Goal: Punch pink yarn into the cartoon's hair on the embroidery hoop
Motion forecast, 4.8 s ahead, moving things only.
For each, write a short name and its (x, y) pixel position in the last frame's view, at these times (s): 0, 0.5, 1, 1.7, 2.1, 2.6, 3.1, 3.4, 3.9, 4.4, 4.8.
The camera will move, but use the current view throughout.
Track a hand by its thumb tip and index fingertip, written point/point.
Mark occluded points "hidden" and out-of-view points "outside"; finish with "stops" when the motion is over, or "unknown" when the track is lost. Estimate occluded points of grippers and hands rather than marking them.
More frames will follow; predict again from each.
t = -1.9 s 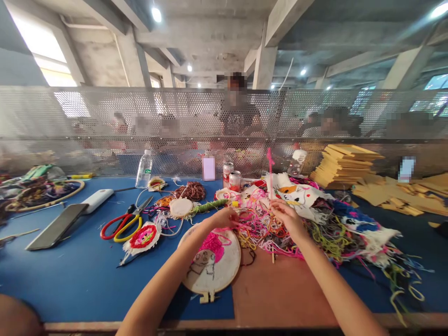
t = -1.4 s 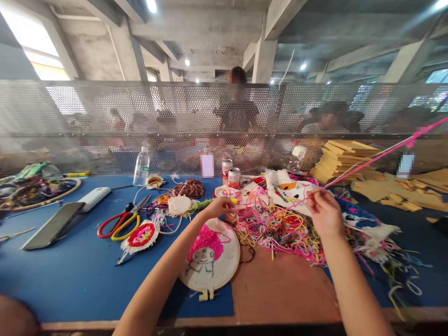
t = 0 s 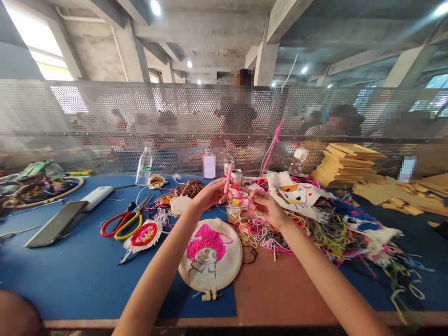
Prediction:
pink punch needle: (228, 179) (222, 190) (221, 182) (213, 175) (202, 169) (197, 175) (194, 181) (196, 182) (198, 183) (201, 183) (205, 187)
long wire threader with pink tip: (271, 152) (276, 151) (276, 147) (249, 162) (268, 160) hidden hidden hidden hidden hidden hidden
pink yarn strand: (242, 197) (242, 196) (244, 205) (234, 193) (235, 193) (236, 193) (233, 193) (233, 193) (233, 195) (234, 197) (236, 203)
left hand: (228, 181)/(229, 188) (222, 190)/(215, 197) (219, 183)/(220, 189) (217, 174)/(217, 178) (208, 174)/(208, 177) (203, 178)/(204, 180) (199, 182)/(199, 182) (201, 182)/(201, 182) (204, 183)/(203, 185) (207, 183)/(206, 185) (213, 187)/(213, 189)
right hand: (252, 199)/(252, 199) (259, 186)/(259, 186) (267, 184)/(268, 183) (248, 201)/(248, 202) (265, 200)/(263, 200) (276, 196)/(274, 197) (261, 207)/(258, 206) (261, 206)/(257, 205) (261, 205)/(258, 205) (262, 206)/(258, 206) (257, 211)/(254, 213)

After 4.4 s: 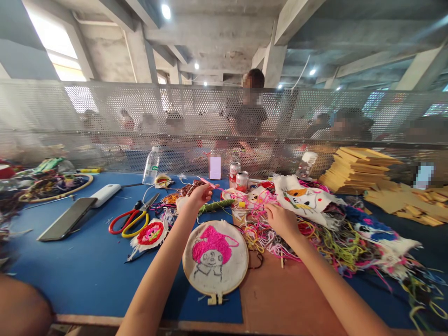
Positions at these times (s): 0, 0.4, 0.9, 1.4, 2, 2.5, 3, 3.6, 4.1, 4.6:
pink punch needle: (207, 184) (212, 188) (215, 190) (214, 187) (220, 192) (243, 198) (238, 209) (227, 212) (219, 207) (210, 205)
pink yarn strand: (241, 199) (242, 205) (244, 206) (244, 206) (245, 208) (252, 210) (248, 212) (253, 209) (262, 202) (258, 199)
left hand: (213, 184)/(213, 186) (219, 188)/(220, 190) (222, 191)/(223, 193) (223, 190)/(223, 191) (230, 194)/(230, 196) (252, 209)/(250, 210) (241, 203)/(242, 212) (234, 213)/(231, 220) (222, 208)/(223, 214) (215, 208)/(214, 212)
right hand: (269, 210)/(265, 209) (263, 214)/(260, 216) (263, 214)/(260, 217) (263, 217)/(259, 217) (260, 217)/(256, 219) (252, 218)/(250, 223) (257, 214)/(252, 215) (277, 201)/(274, 204) (305, 195)/(297, 199) (316, 195)/(305, 196)

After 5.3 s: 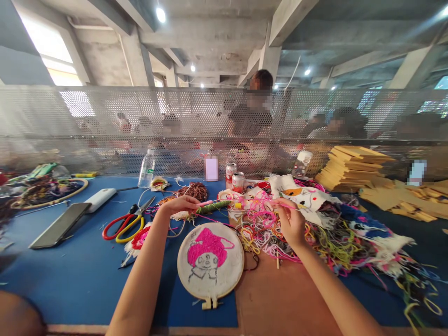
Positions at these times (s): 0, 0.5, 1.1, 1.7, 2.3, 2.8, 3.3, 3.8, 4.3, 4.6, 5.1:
pink punch needle: (198, 205) (197, 214) (176, 186) (167, 172) (206, 187) (231, 181) (235, 188) (221, 196) (216, 198) stops
pink yarn strand: (242, 197) (234, 213) (212, 193) (209, 195) (189, 204) (207, 183) (203, 186) (199, 209) (197, 212) stops
left hand: (199, 208)/(201, 210) (191, 219)/(195, 217) (174, 192)/(175, 194) (167, 174)/(167, 173) (207, 190)/(208, 195) (200, 180)/(194, 189) (180, 182)/(176, 188) (201, 198)/(198, 199) (214, 206)/(212, 209) (207, 212)/(207, 211) (205, 213)/(208, 211)
right hand: (278, 208)/(276, 201) (269, 214)/(262, 207) (260, 205)/(247, 200) (251, 196)/(247, 199) (215, 177)/(210, 184) (237, 172)/(237, 180) (240, 178)/(241, 187) (225, 186)/(225, 192) (215, 193)/(217, 197) stops

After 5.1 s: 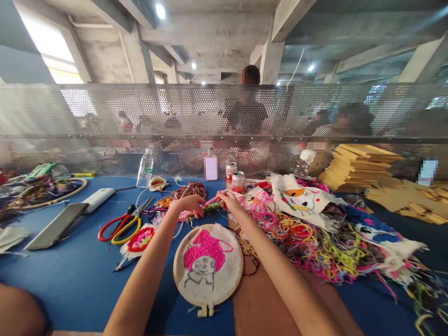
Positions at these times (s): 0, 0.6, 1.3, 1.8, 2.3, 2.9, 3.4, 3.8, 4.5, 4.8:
pink punch needle: (214, 200) (214, 200) (214, 200) (209, 215) (184, 206) (200, 216) (204, 223) (210, 228) (224, 246) (227, 247)
left hand: (203, 214)/(206, 212) (203, 213)/(207, 213) (205, 215)/(206, 211) (211, 215)/(208, 223) (185, 207)/(185, 207) (200, 217)/(202, 217) (206, 225)/(213, 222) (210, 225)/(213, 227) (229, 248)/(229, 248) (230, 252)/(229, 253)
right hand: (217, 192)/(219, 196) (217, 192)/(220, 196) (218, 192)/(220, 196) (213, 211)/(214, 215) (252, 205)/(250, 205) (245, 197)/(244, 200) unknown

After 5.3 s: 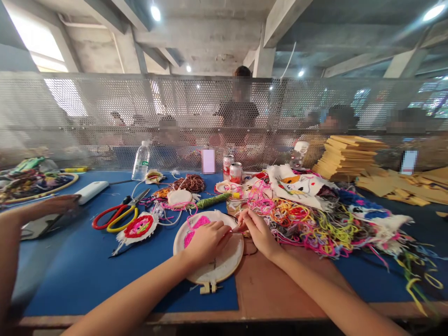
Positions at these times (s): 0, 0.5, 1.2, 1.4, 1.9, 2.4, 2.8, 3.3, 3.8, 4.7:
thin wire threader: (251, 215) (269, 186) (268, 200) (267, 200) (270, 197) (275, 193) (275, 197) (278, 197) (276, 201) (270, 214)
right hand: (243, 214)/(241, 224) (248, 214)/(244, 222) (252, 216)/(247, 224) (251, 217)/(246, 225) (246, 222)/(243, 229) (252, 220)/(246, 227) (249, 221)/(244, 228) (253, 221)/(246, 227) (247, 223)/(243, 229) (249, 222)/(243, 228)

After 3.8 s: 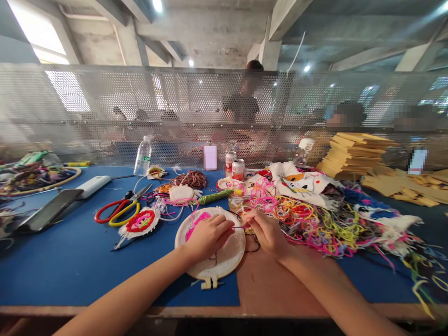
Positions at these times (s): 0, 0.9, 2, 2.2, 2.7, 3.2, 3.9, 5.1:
thin wire threader: (280, 198) (273, 211) (265, 221) (265, 221) (265, 222) (261, 222) (249, 213) (242, 214)
right hand: (249, 219)/(245, 226) (251, 219)/(245, 225) (252, 219)/(247, 225) (250, 221)/(245, 225) (253, 220)/(247, 224) (249, 221)/(244, 226) (249, 212)/(247, 211) (241, 220)/(242, 222)

